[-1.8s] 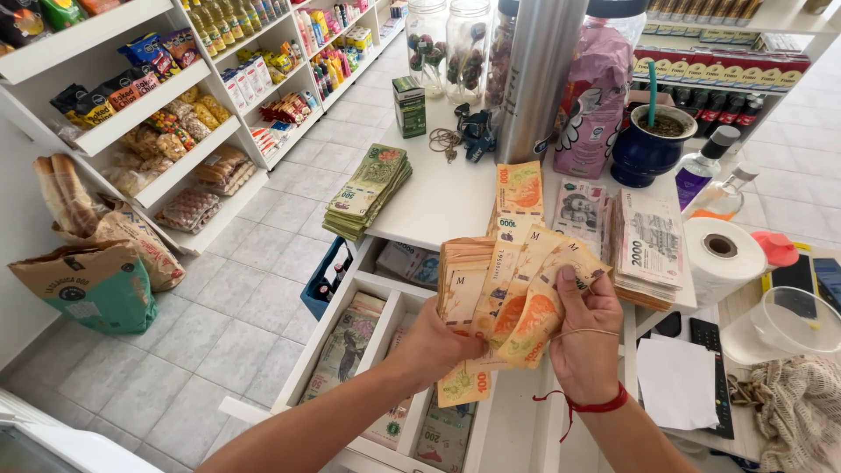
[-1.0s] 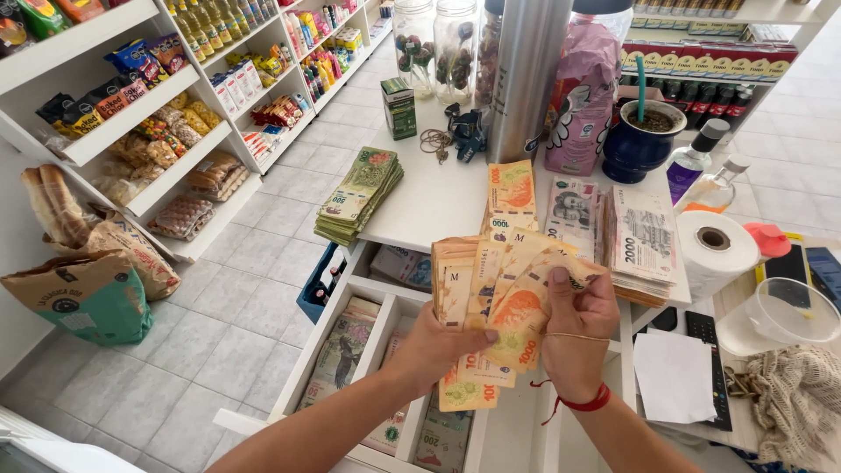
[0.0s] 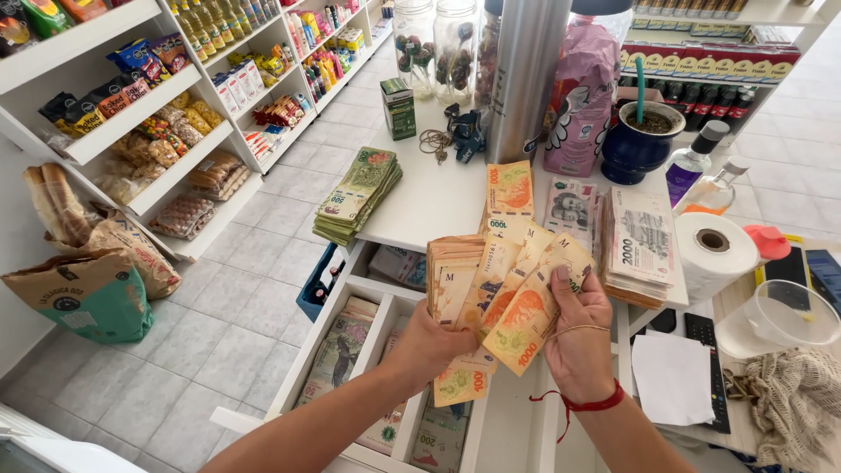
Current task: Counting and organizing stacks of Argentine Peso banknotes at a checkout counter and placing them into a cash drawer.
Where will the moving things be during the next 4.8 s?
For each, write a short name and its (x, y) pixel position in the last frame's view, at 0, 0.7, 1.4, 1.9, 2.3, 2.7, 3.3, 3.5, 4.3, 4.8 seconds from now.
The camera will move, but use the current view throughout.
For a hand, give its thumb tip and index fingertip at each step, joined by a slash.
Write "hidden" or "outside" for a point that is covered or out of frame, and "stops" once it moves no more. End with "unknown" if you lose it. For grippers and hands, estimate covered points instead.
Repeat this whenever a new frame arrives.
thick stack of orange 1000-peso banknotes: (456, 294) (456, 294) (452, 295) (454, 302) (459, 306) (459, 307) (461, 305) (453, 299) (443, 288) (410, 279)
small bunch of orange 1000-peso banknotes: (534, 300) (534, 297) (531, 304) (535, 311) (535, 313) (534, 315) (535, 313) (533, 317) (540, 353) (505, 398)
left hand: (488, 323)/(491, 309) (497, 342)/(486, 310) (488, 329)/(486, 321) (495, 347)/(492, 319) (489, 365)/(489, 339) (500, 355)/(494, 333) (493, 360)/(490, 338) (486, 336)/(467, 317) (465, 324)/(465, 302) (444, 312)/(441, 290)
right hand: (563, 270)/(561, 255) (565, 267)/(576, 293) (571, 274)/(576, 284) (575, 285)/(585, 291) (572, 288)/(584, 311) (573, 289)/(585, 297) (575, 289)/(589, 294) (567, 291)/(579, 297) (575, 315)/(568, 320) (515, 360)/(515, 382)

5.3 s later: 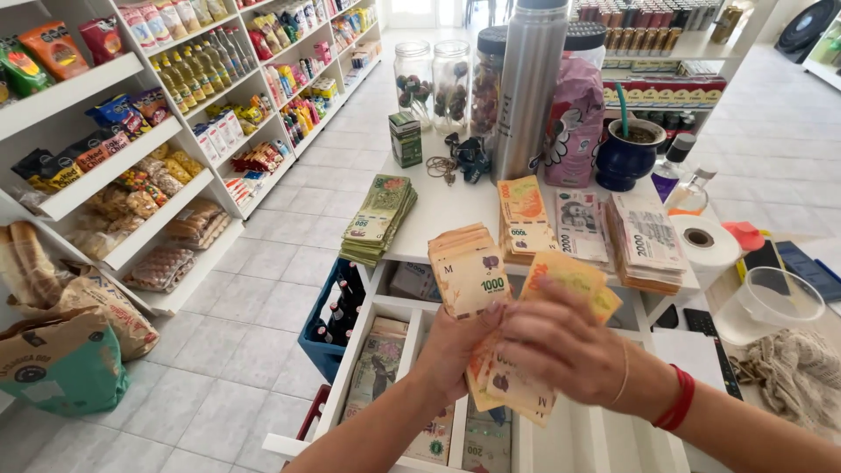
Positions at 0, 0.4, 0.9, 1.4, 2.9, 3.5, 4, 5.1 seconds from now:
thick stack of orange 1000-peso banknotes: (469, 280) (445, 272) (448, 270) (445, 271) (484, 275) (436, 254) (474, 269) (473, 286)
small bunch of orange 1000-peso banknotes: (545, 322) (518, 299) (514, 307) (517, 305) (552, 322) (604, 372) (553, 334) (527, 210)
left hand: (501, 308)/(512, 292) (503, 300)/(486, 278) (494, 302)/(484, 284) (500, 300)/(475, 284) (522, 297)/(514, 286) (487, 277)/(455, 259) (508, 283)/(492, 283) (498, 283)/(474, 281)
right hand: (510, 353)/(496, 341) (563, 284)/(578, 254) (568, 283)/(565, 262) (538, 303)/(526, 291) (549, 284)/(544, 294) (585, 340)/(603, 355) (541, 298)/(534, 268) (554, 164)/(549, 154)

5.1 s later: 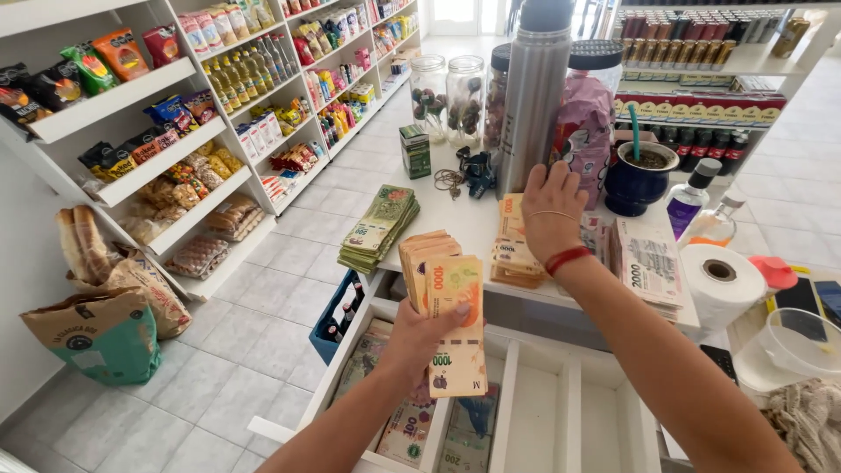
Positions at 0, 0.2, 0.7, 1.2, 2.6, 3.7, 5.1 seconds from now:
thick stack of orange 1000-peso banknotes: (447, 309) (435, 300) (425, 282) (410, 286) (399, 282) stops
left hand: (469, 308)/(450, 304) (468, 310)/(448, 295) (469, 297)/(454, 297) (459, 300)/(435, 293) (458, 298)/(437, 282) (445, 290)/(431, 286) (443, 290)/(433, 285)
right hand: (550, 188)/(544, 178) (482, 268)/(505, 265) (490, 286)/(497, 276) (552, 176)/(584, 149) (492, 304)/(492, 253) (476, 313)/(474, 325) (478, 320)/(494, 337)

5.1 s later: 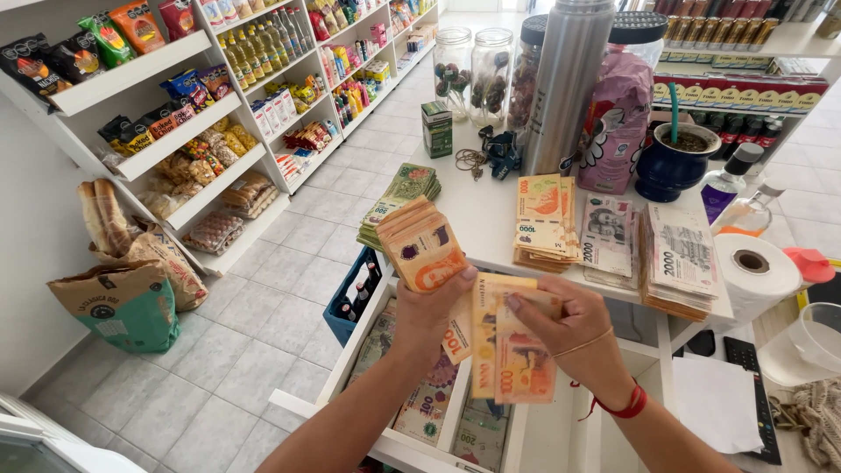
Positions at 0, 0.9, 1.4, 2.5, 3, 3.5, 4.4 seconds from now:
thick stack of orange 1000-peso banknotes: (428, 260) (472, 274) (452, 266) (445, 259) (455, 279) (458, 287) (451, 258)
left hand: (474, 271)/(462, 266) (517, 307)/(505, 289) (466, 258)/(467, 269) (462, 250)/(473, 257) (478, 296)/(477, 277) (490, 305)/(462, 287) (493, 283)/(484, 271)
right hand: (509, 303)/(525, 321) (515, 308)/(522, 291) (554, 195)/(585, 176) (717, 253)/(706, 197) unknown

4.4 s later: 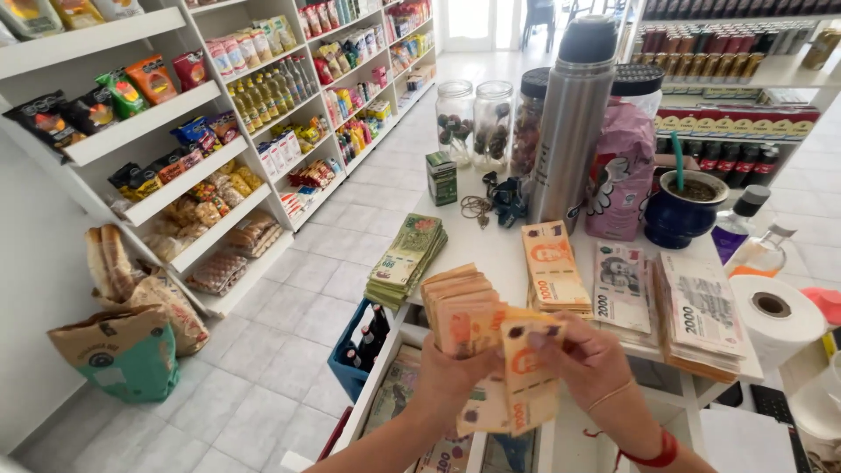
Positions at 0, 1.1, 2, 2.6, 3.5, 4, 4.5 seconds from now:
thick stack of orange 1000-peso banknotes: (465, 326) (473, 331) (461, 324) (470, 325) (474, 322) (489, 338) (478, 327)
small bunch of orange 1000-peso banknotes: (528, 368) (497, 376) (525, 387) (550, 388) (546, 369) (523, 354) (539, 365)
left hand: (510, 354)/(500, 338) (514, 349)/(505, 334) (502, 343)/(492, 325) (504, 347)/(480, 331) (511, 350)/(502, 341) (543, 386)/(528, 340) (502, 344)/(494, 345)
right hand: (535, 341)/(531, 348) (502, 321)/(527, 333) (517, 341)/(510, 342) (546, 353)/(539, 337) (550, 357)/(556, 339) (544, 382)/(520, 357) (544, 339)/(544, 349)

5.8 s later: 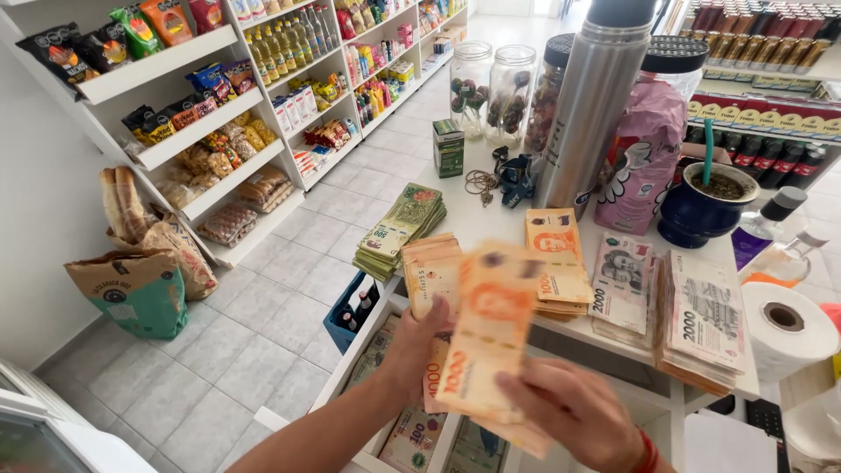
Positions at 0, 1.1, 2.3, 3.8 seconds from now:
thick stack of orange 1000-peso banknotes: (435, 292) (457, 313) (468, 311) (468, 315)
small bunch of orange 1000-peso banknotes: (491, 335) (522, 383) (530, 368) (532, 360)
left hand: (448, 298)/(456, 309) (497, 346)/(471, 319) (493, 348)/(460, 323) (510, 354)/(502, 316)
right hand: (511, 397)/(520, 370) (515, 348)/(519, 345) (551, 332)/(541, 329) (547, 334)/(540, 330)

